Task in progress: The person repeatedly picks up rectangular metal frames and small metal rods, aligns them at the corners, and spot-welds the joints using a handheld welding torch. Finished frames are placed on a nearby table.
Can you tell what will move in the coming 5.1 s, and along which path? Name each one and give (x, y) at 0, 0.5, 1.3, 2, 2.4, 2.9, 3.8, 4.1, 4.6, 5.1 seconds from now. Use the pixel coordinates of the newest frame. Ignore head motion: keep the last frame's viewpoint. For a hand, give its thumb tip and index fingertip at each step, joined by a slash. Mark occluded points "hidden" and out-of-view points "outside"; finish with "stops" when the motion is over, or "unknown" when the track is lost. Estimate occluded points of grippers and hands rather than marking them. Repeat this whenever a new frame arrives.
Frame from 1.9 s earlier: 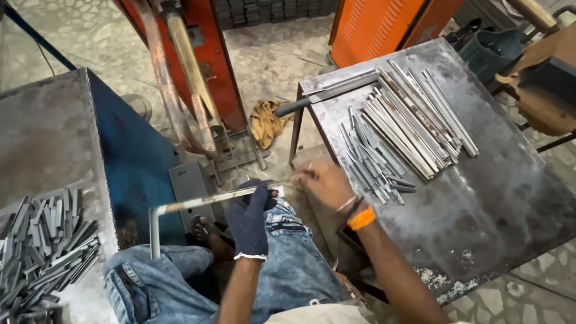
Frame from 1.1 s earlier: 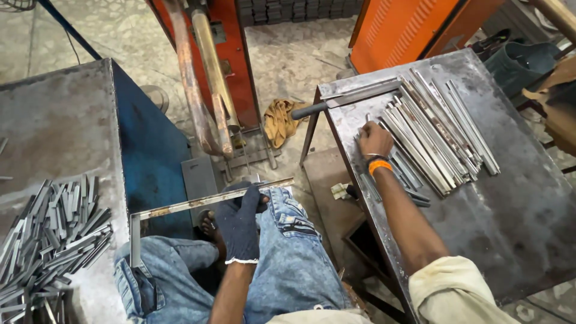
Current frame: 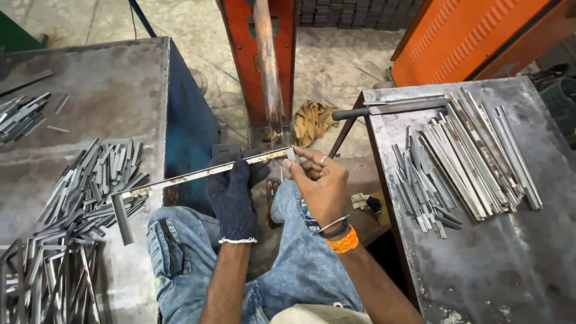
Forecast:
rust-spotted angled metal frame: (203, 173) (192, 166) (190, 162) (259, 187) (269, 198) (304, 213) (243, 221) (233, 237) (248, 240) (249, 239)
short grey metal strip: (292, 162) (287, 153) (285, 153) (319, 169) (340, 178) (333, 141) (229, 140) (225, 133) (252, 140) (252, 138)
long rust-spotted metal strip: hidden hidden hidden hidden hidden hidden (427, 159) (327, 208) (301, 226) (300, 227)
left hand: (240, 161)/(243, 154) (234, 152)/(235, 150) (234, 149)/(234, 145) (270, 194)/(264, 188) (293, 194)/(293, 181) (320, 176)/(321, 188) (234, 187)/(229, 165) (225, 194)/(211, 161) (246, 196)/(237, 165) (247, 197)/(236, 163)
right hand: (289, 164)/(294, 148) (283, 155)/(289, 139) (281, 151)/(286, 136) (318, 168)/(342, 133) (336, 176)/(335, 160) (410, 166)/(414, 168) (422, 148)/(451, 131) (317, 179)/(321, 151) (287, 196)/(291, 164) (288, 195)/(291, 163)

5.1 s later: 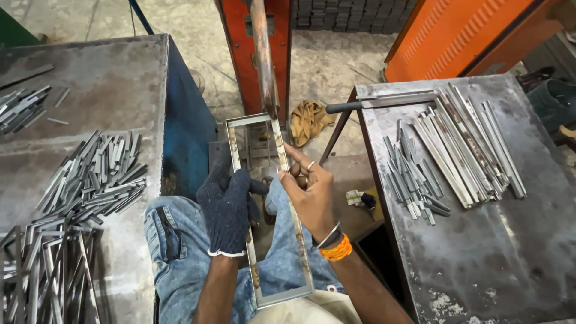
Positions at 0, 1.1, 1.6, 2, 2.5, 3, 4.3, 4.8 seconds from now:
rust-spotted angled metal frame: (244, 213) (285, 197) (343, 153) (345, 157) (346, 158) (350, 155) (345, 165) (320, 193)
short grey metal strip: (248, 120) (253, 131) (277, 136) (274, 135) (275, 138) (275, 139) (274, 146) (255, 176)
long rust-spotted metal strip: (292, 205) (327, 175) (350, 109) (349, 113) (349, 114) (352, 111) (347, 122) (325, 149)
left hand: (243, 174)/(233, 143) (278, 183)/(247, 158) (290, 138)/(261, 120) (278, 131)/(274, 123) (279, 130)/(274, 119) (280, 130)/(277, 122) (277, 137)/(271, 125) (285, 173)/(285, 162)
right hand: (281, 175)/(285, 145) (307, 170)/(306, 146) (308, 122)/(300, 113) (305, 124)/(291, 112) (303, 127)/(292, 115) (305, 124)/(295, 116) (304, 132)/(296, 122) (289, 153)/(274, 143)

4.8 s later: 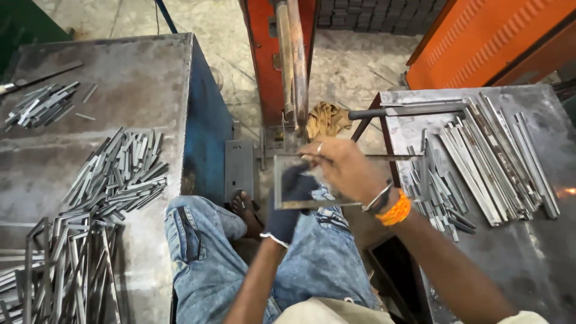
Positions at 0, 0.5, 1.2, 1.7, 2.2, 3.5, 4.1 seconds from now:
rust-spotted angled metal frame: (347, 203) (367, 205) (380, 177) (324, 213) (238, 197) (220, 179) (223, 176)
short grey metal strip: (278, 182) (297, 169) (302, 151) (250, 190) (149, 210) (128, 185) (134, 187)
long rust-spotted metal strip: (353, 157) (380, 159) (386, 132) (325, 167) (241, 220) (223, 202) (226, 197)
left hand: (308, 179)/(308, 167) (282, 167)/(316, 170) (302, 152)/(315, 158) (316, 182)/(319, 170) (261, 164)/(277, 160) (223, 136)/(241, 165) (224, 123)/(241, 158)
right hand: (317, 162)/(302, 150) (336, 150)/(329, 145) (332, 133)/(330, 130) (279, 165)/(275, 163) (335, 172)/(341, 155) (310, 168)/(320, 145) (308, 157)/(312, 135)

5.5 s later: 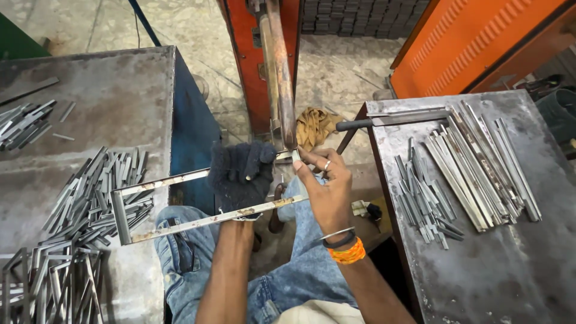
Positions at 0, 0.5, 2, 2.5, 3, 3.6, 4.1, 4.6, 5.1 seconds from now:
rust-spotted angled metal frame: (212, 198) (207, 195) outside outside outside outside outside hidden hidden
left hand: (214, 145)/(228, 177) (213, 141)/(227, 175) (54, 310)/outside (135, 238)/(132, 230) (139, 232)/(131, 227) (147, 227)/(145, 230) (146, 221)/(142, 225) (118, 200)/(111, 204) (342, 184)/(343, 181)
right hand: (297, 166)/(299, 150) (295, 177)/(298, 152) (236, 238)/(250, 239) (256, 234)/(266, 236) (258, 232)/(268, 234) (265, 231)/(274, 233) (264, 234)/(273, 234) (261, 229)/(272, 231) (385, 185)/(388, 185)

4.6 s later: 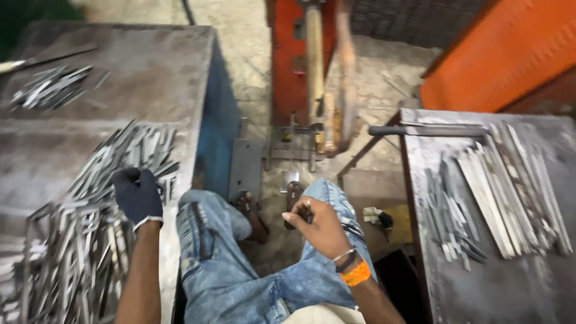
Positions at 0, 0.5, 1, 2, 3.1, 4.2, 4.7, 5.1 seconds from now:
short grey metal strip: hidden (357, 203) (362, 205) (351, 207) (318, 162) (327, 159) (311, 168) (261, 192)
long silver metal strip: hidden hidden hidden (489, 188) (411, 156) (415, 159) (395, 162) (334, 186)
left hand: (147, 171)/(140, 173) (369, 181)/(370, 179) (370, 190)/(375, 185) (359, 193)/(362, 188) (321, 166)/(307, 141) (330, 160)/(325, 148) (315, 167)/(274, 137) (300, 195)/(305, 183)
right hand: (286, 215)/(296, 219) (408, 189)/(411, 189) (465, 192)/(474, 190) (467, 178)/(474, 179) (380, 158)/(379, 144) (383, 161)/(380, 148) (366, 164)/(367, 150) (364, 191)/(363, 188)

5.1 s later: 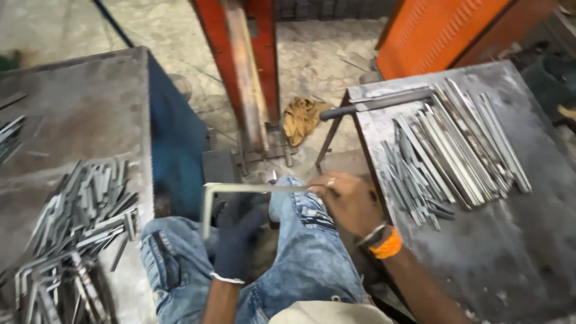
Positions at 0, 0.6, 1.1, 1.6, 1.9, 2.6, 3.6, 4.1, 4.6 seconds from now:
short grey metal strip: (208, 212) (208, 212) (184, 214) (136, 239) (84, 257) (84, 255) (87, 247) (96, 262) hidden
long silver metal strip: (284, 188) (275, 189) (255, 188) (211, 189) (176, 197) (173, 194) (170, 188) (177, 200) (296, 214)
short grey metal strip: hidden hidden (393, 131) (329, 187) (278, 175) (276, 168) (269, 167) (275, 177) (352, 196)
left hand: (251, 206)/(256, 191) (305, 188)/(309, 182) (286, 185)/(290, 180) (244, 179)/(248, 174) (206, 185)/(212, 178) (204, 180)/(208, 174) (203, 175)/(209, 170) (208, 191)/(216, 185) (307, 216)/(302, 209)
right hand: (314, 187)/(313, 184) (359, 164)/(350, 170) (389, 139)/(394, 140) (324, 177)/(331, 157) (273, 176)/(276, 157) (270, 167)/(273, 155) (266, 164)/(272, 149) (277, 190)/(291, 162) (360, 201)/(357, 195)

